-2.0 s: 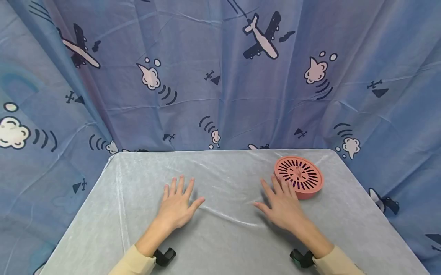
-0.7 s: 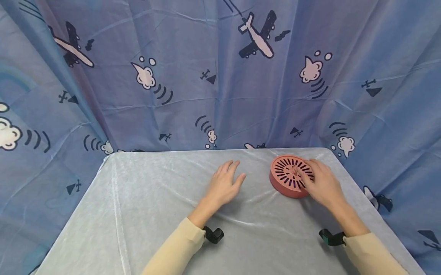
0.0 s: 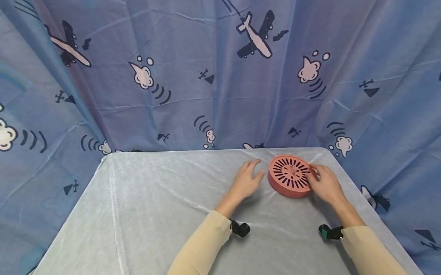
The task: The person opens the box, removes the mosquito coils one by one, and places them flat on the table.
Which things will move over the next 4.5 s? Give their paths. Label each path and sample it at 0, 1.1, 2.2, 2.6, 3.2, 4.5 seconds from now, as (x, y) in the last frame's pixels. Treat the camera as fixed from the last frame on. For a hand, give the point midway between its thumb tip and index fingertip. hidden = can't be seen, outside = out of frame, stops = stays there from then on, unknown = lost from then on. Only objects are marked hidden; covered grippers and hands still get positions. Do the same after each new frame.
round pink box: (291, 182) (291, 182) (262, 180) (247, 180) (227, 182) (219, 189)
pink slotted lid: (291, 173) (291, 173) (262, 171) (247, 170) (227, 173) (219, 182)
left hand: (269, 164) (282, 171) (253, 169) (238, 169) (217, 173) (208, 182)
right hand: (316, 169) (314, 170) (286, 168) (272, 167) (251, 171) (244, 178)

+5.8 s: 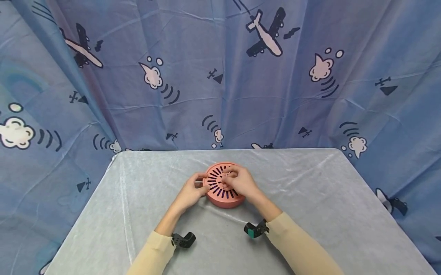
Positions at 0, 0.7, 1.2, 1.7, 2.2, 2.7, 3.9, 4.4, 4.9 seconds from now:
pink slotted lid: (226, 182) (236, 179) (254, 168) (261, 159) (255, 163) stops
right hand: (230, 175) (242, 171) (260, 160) (268, 152) (263, 156) (259, 159) (238, 161) (225, 168) (224, 172)

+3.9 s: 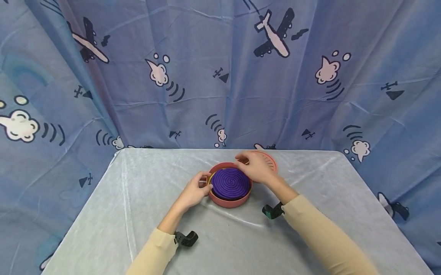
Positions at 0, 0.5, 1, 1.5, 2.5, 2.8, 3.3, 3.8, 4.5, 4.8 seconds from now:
purple mosquito coil: (231, 183) (231, 183) (230, 184) (229, 185) (227, 184) (227, 184) (232, 178) (255, 171) (289, 167) (295, 169)
right hand: (242, 161) (229, 168) (227, 172) (230, 175) (239, 174) (239, 174) (246, 167) (270, 162) (305, 161) (311, 163)

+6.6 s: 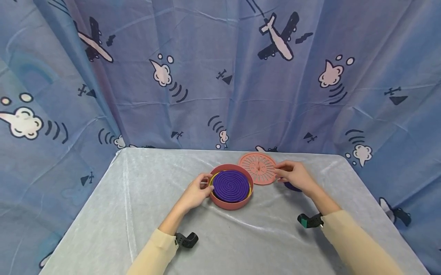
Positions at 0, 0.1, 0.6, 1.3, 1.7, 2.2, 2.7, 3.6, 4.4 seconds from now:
purple mosquito coil: (231, 185) (231, 185) (231, 185) (231, 186) (231, 186) (231, 187) (231, 186) (230, 185) (244, 176)
right hand: (281, 168) (274, 168) (256, 168) (234, 171) (230, 173) (229, 177) (231, 175) (236, 173) (252, 163)

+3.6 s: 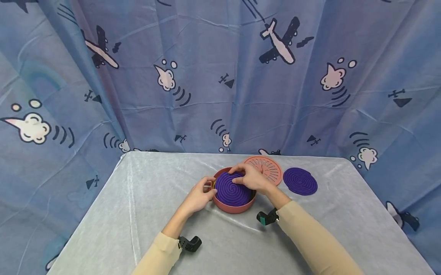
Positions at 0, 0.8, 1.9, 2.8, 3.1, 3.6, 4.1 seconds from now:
purple mosquito coil: (233, 188) (247, 179) (303, 189) (337, 200) stops
right hand: (238, 176) (254, 166) (311, 175) (347, 188) (349, 191) (342, 189) (307, 184)

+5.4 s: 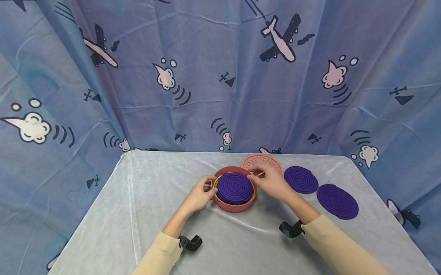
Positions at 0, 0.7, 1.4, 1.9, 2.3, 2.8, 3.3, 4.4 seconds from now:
right hand: (255, 173) (238, 173) (234, 175) (234, 179) (235, 178) (236, 178) (236, 179) (232, 180)

